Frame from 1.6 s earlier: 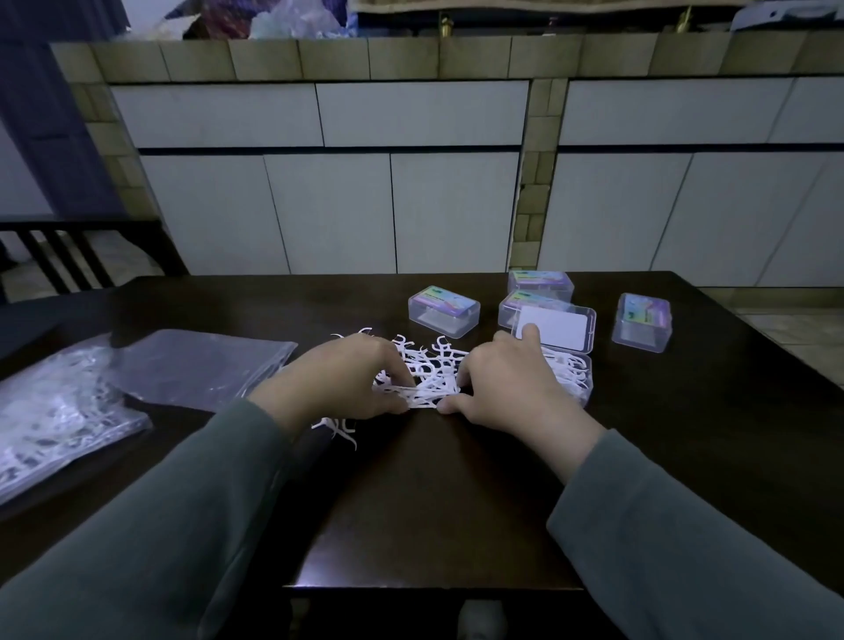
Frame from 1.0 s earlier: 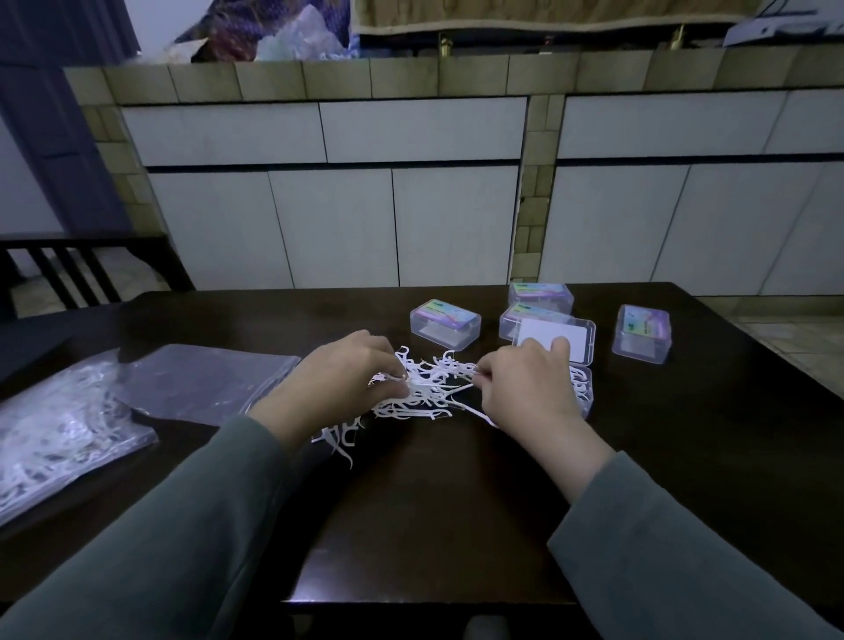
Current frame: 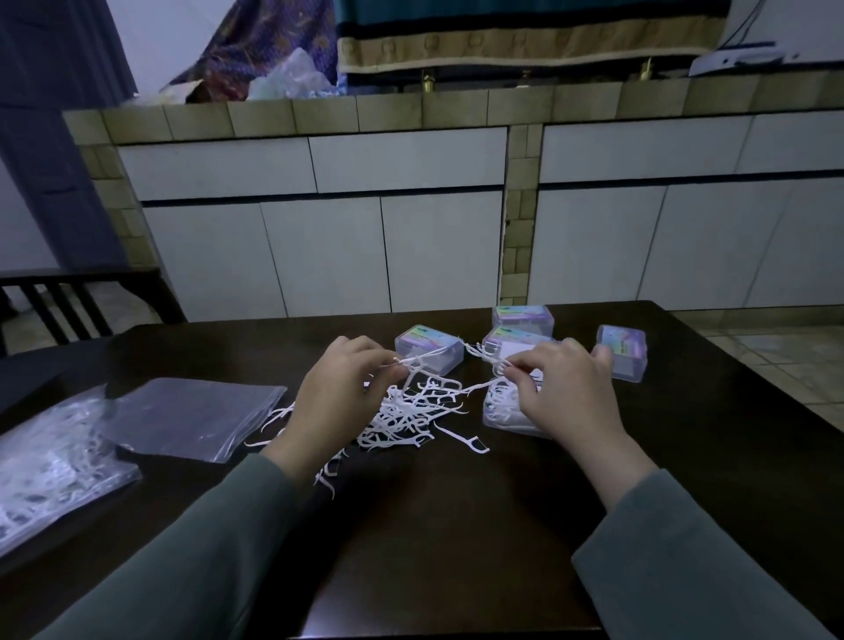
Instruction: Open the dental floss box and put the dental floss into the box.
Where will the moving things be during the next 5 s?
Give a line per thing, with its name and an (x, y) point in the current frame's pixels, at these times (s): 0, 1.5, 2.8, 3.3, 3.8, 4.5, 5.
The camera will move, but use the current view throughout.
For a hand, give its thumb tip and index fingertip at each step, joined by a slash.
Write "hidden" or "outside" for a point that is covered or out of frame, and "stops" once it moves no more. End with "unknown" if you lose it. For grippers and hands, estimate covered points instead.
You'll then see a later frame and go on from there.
clear plastic floss box with pastel label: (508, 396) (577, 395) (552, 372) (549, 370) (562, 371) (546, 375) (539, 379)
small bunch of white floss picks: (413, 359) (502, 390) hidden hidden hidden hidden hidden
left hand: (402, 363)/(401, 362) (513, 390)/(512, 383) (479, 381)/(486, 377) (492, 370)/(494, 369) (533, 396)/(535, 387) (483, 370)/(493, 365) (471, 394)/(481, 388)
right hand: (508, 359)/(507, 352) (528, 420)/(548, 369) (520, 426)/(532, 372) (521, 427)/(528, 370) (531, 431)/(531, 378) stops

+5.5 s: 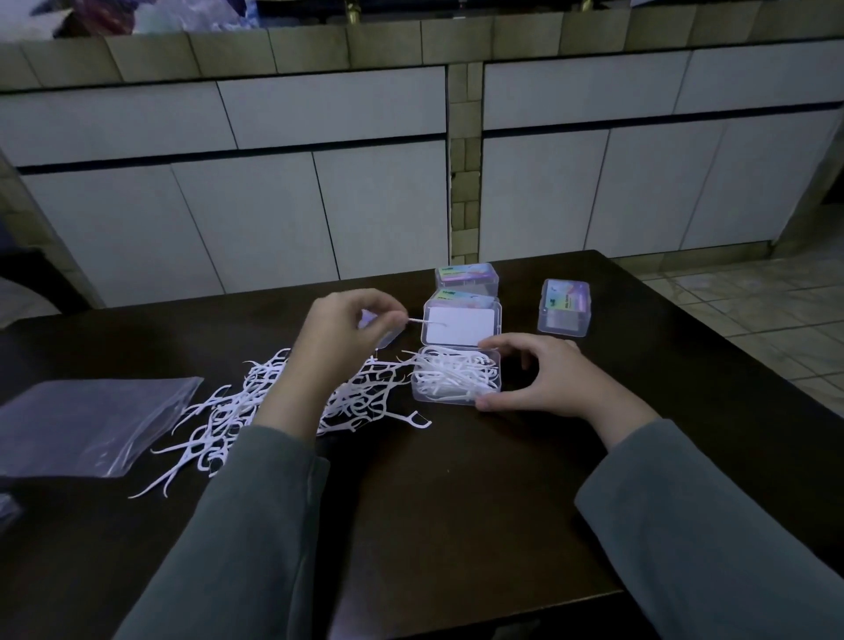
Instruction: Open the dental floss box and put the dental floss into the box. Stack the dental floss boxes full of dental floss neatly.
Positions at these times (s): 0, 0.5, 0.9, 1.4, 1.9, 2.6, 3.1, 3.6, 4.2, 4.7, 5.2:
clear plastic floss box with pastel label: (458, 366) (456, 370) (458, 369) (461, 368) (461, 372) (466, 370) (460, 370) (438, 341) (441, 326) stops
clear plastic floss box with pastel label: (378, 327) (378, 327) (378, 327) (378, 327) (378, 327) (378, 327) (382, 322) (352, 324) (347, 340) (330, 338) (337, 338)
white floss pick: (418, 321) (422, 359) hidden hidden hidden hidden hidden hidden hidden hidden hidden
left hand: (407, 314)/(411, 314) (416, 351)/(415, 350) (413, 351)/(410, 356) (413, 321)/(417, 319) (449, 349)/(455, 340) (462, 386)/(460, 370) (394, 318)/(402, 296) (368, 329)/(364, 310) (365, 347)/(359, 316) (345, 359)/(341, 330) (354, 353)/(335, 342)
right hand: (474, 400)/(476, 342) (475, 400)/(477, 343) (476, 401)/(476, 343) (476, 400)/(481, 337) (478, 394)/(485, 327) (479, 386)/(485, 325) (454, 385)/(456, 322) (444, 352)/(443, 311) (389, 348)/(390, 304) (351, 353)/(358, 303) (356, 354)/(355, 304)

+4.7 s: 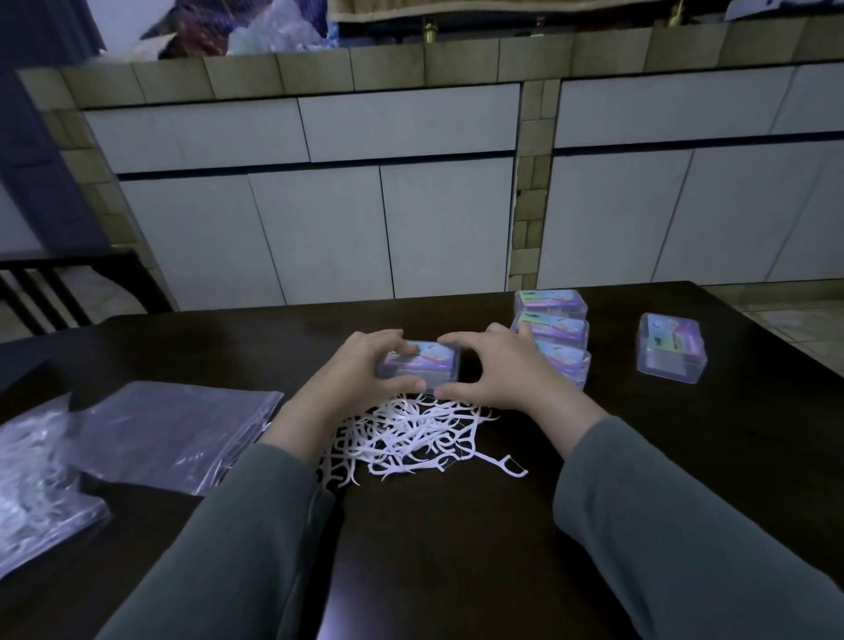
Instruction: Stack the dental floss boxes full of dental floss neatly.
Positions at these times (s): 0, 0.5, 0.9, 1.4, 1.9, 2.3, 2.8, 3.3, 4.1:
pile of white floss picks: (400, 434) (400, 434) (400, 434) (400, 434) (400, 434) (400, 434) (419, 468) (388, 453) (404, 461)
left hand: (427, 386)/(422, 354) (438, 381)/(416, 367) (432, 350)/(407, 356) (401, 329)/(388, 319) (404, 334)/(398, 329) (436, 359)/(430, 340) (444, 435)/(428, 418) (355, 381)/(367, 398) (407, 473)/(405, 408)
right hand: (434, 381)/(440, 326) (438, 382)/(437, 327) (434, 393)/(437, 332) (431, 387)/(446, 326) (432, 391)/(445, 325) (510, 370)/(498, 348) (477, 412)/(462, 401) (425, 426)/(450, 405) (442, 451)/(436, 417)

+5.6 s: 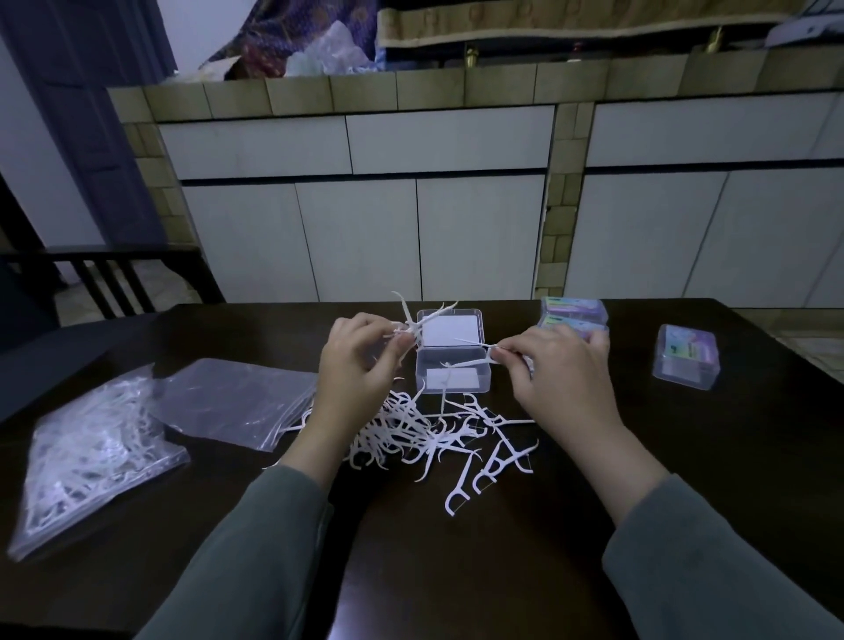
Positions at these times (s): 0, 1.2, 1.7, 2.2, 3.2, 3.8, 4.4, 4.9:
small bunch of white floss picks: (417, 322) (440, 303) (457, 357) (464, 368) (452, 380) stops
left hand: (406, 331)/(407, 334) (434, 311)/(436, 311) (454, 358)/(451, 355) (465, 374)/(467, 373) (467, 344)/(464, 319) (457, 336)/(459, 333) (451, 355)/(454, 351) (461, 356)/(461, 356)
right hand: (500, 341)/(497, 338) (451, 357)/(470, 331) (455, 386)/(471, 342) (453, 384)/(470, 340) (457, 392)/(461, 343) (459, 392)/(466, 339) (458, 392)/(468, 342) (464, 379)/(475, 331)

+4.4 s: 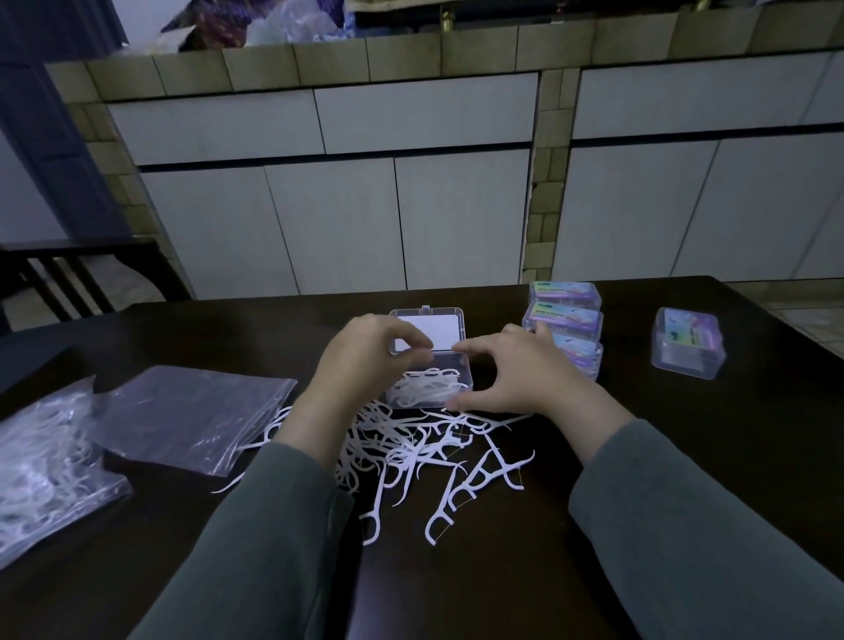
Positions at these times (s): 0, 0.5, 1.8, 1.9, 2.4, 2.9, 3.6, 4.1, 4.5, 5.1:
small bunch of white floss picks: hidden hidden (394, 407) (404, 389) (390, 324) (389, 288) (430, 306) (430, 374) (436, 382) (425, 380)
left hand: (431, 353)/(434, 347) (441, 355)/(441, 355) (416, 406)/(414, 403) (412, 390)/(409, 383) (386, 343)/(382, 356) (384, 308)/(387, 319) (423, 328)/(422, 335) (432, 356)/(437, 347) (429, 369)/(437, 368) (411, 351)/(416, 348)
right hand: (440, 394)/(450, 336) (445, 380)/(457, 324) (471, 395)/(475, 394) (466, 376)/(468, 375) (463, 341)/(461, 335) (442, 322)/(437, 314) (437, 380)/(458, 326) (436, 389)/(451, 335) (434, 391)/(451, 340) (435, 386)/(453, 333)

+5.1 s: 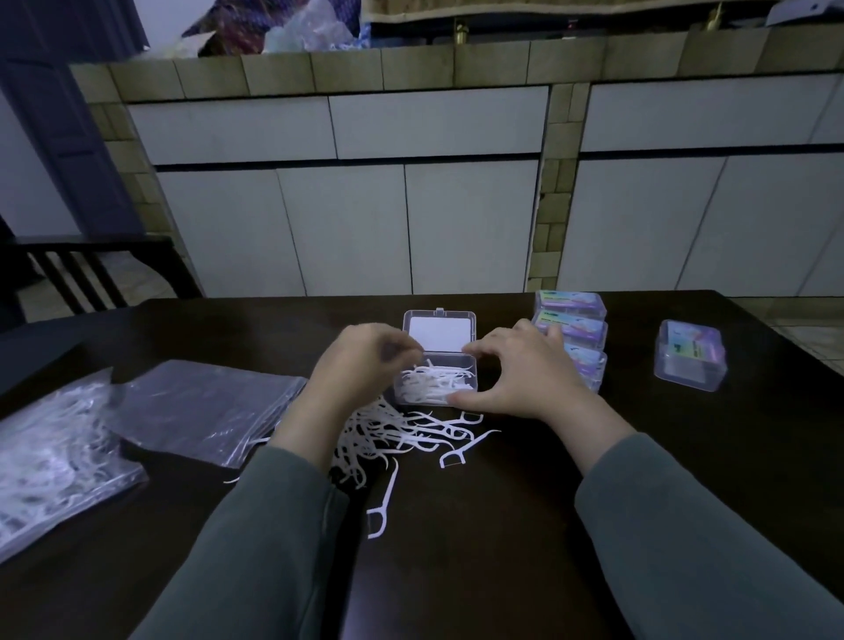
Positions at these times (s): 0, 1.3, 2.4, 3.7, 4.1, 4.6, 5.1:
pile of white floss picks: (388, 433) (344, 456) (358, 448) (397, 449) stops
small bunch of white floss picks: hidden hidden (324, 430) (356, 330) (402, 284) (405, 298) (420, 304)
small bunch of white floss picks: hidden hidden (405, 421) (458, 347) (471, 325) (442, 366) (440, 373)
left hand: (419, 354)/(424, 351) (322, 433)/(319, 414) (335, 435)/(325, 422) (356, 343)/(357, 332) (406, 288)/(405, 285) (409, 304)/(411, 300) (428, 305)/(427, 298)
right hand: (442, 389)/(461, 337) (348, 398)/(363, 374) (391, 422)/(407, 405) (441, 336)/(451, 334) (477, 313)/(483, 311) (439, 352)/(443, 345) (437, 379)/(458, 336)

